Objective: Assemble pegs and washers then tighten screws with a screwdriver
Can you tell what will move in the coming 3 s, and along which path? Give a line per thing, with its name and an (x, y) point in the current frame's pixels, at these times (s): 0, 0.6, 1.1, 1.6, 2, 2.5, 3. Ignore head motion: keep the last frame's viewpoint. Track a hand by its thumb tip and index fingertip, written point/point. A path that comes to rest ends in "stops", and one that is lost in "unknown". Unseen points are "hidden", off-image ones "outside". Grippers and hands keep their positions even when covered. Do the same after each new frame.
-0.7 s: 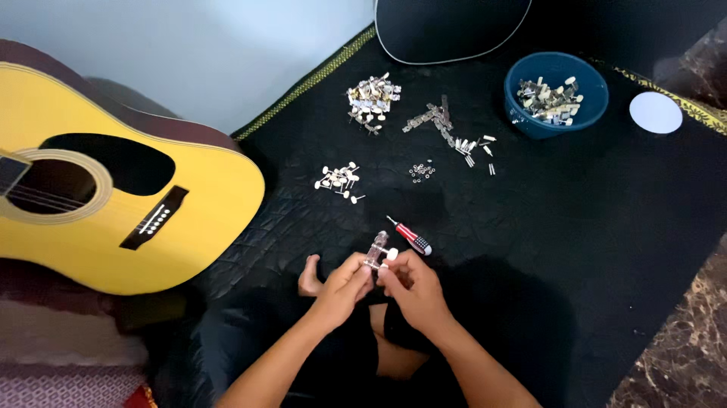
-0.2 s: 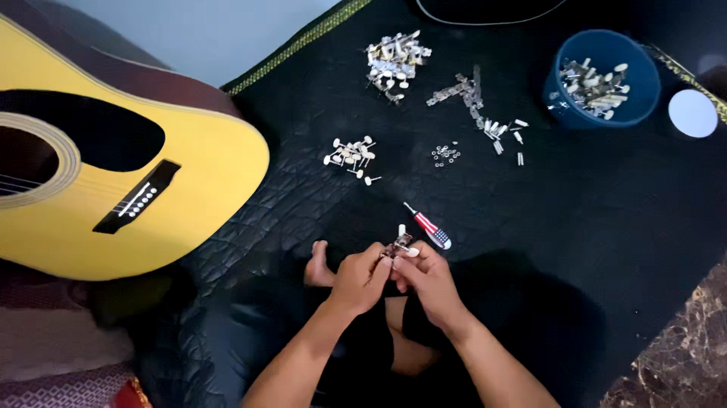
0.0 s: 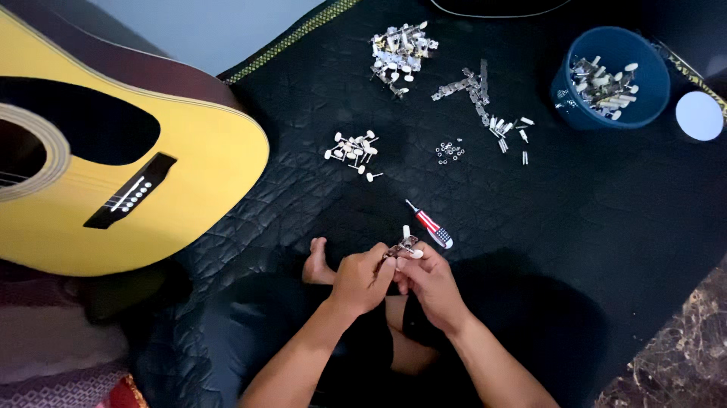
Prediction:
metal tuning machine plate with white pegs: (401, 249) (376, 202) (374, 163) (378, 161) stops
left hand: (391, 256)/(383, 266) (366, 216)/(372, 221) (368, 177)/(372, 193) (372, 171)/(377, 189) (374, 175)/(378, 191) (372, 171)/(376, 190) (375, 169)/(382, 185)
right hand: (396, 259)/(403, 259) (447, 240)/(449, 224) (474, 176)/(471, 168) (458, 179)/(451, 165) (459, 178)/(458, 161) (501, 168)/(519, 146) (518, 143)/(519, 128)

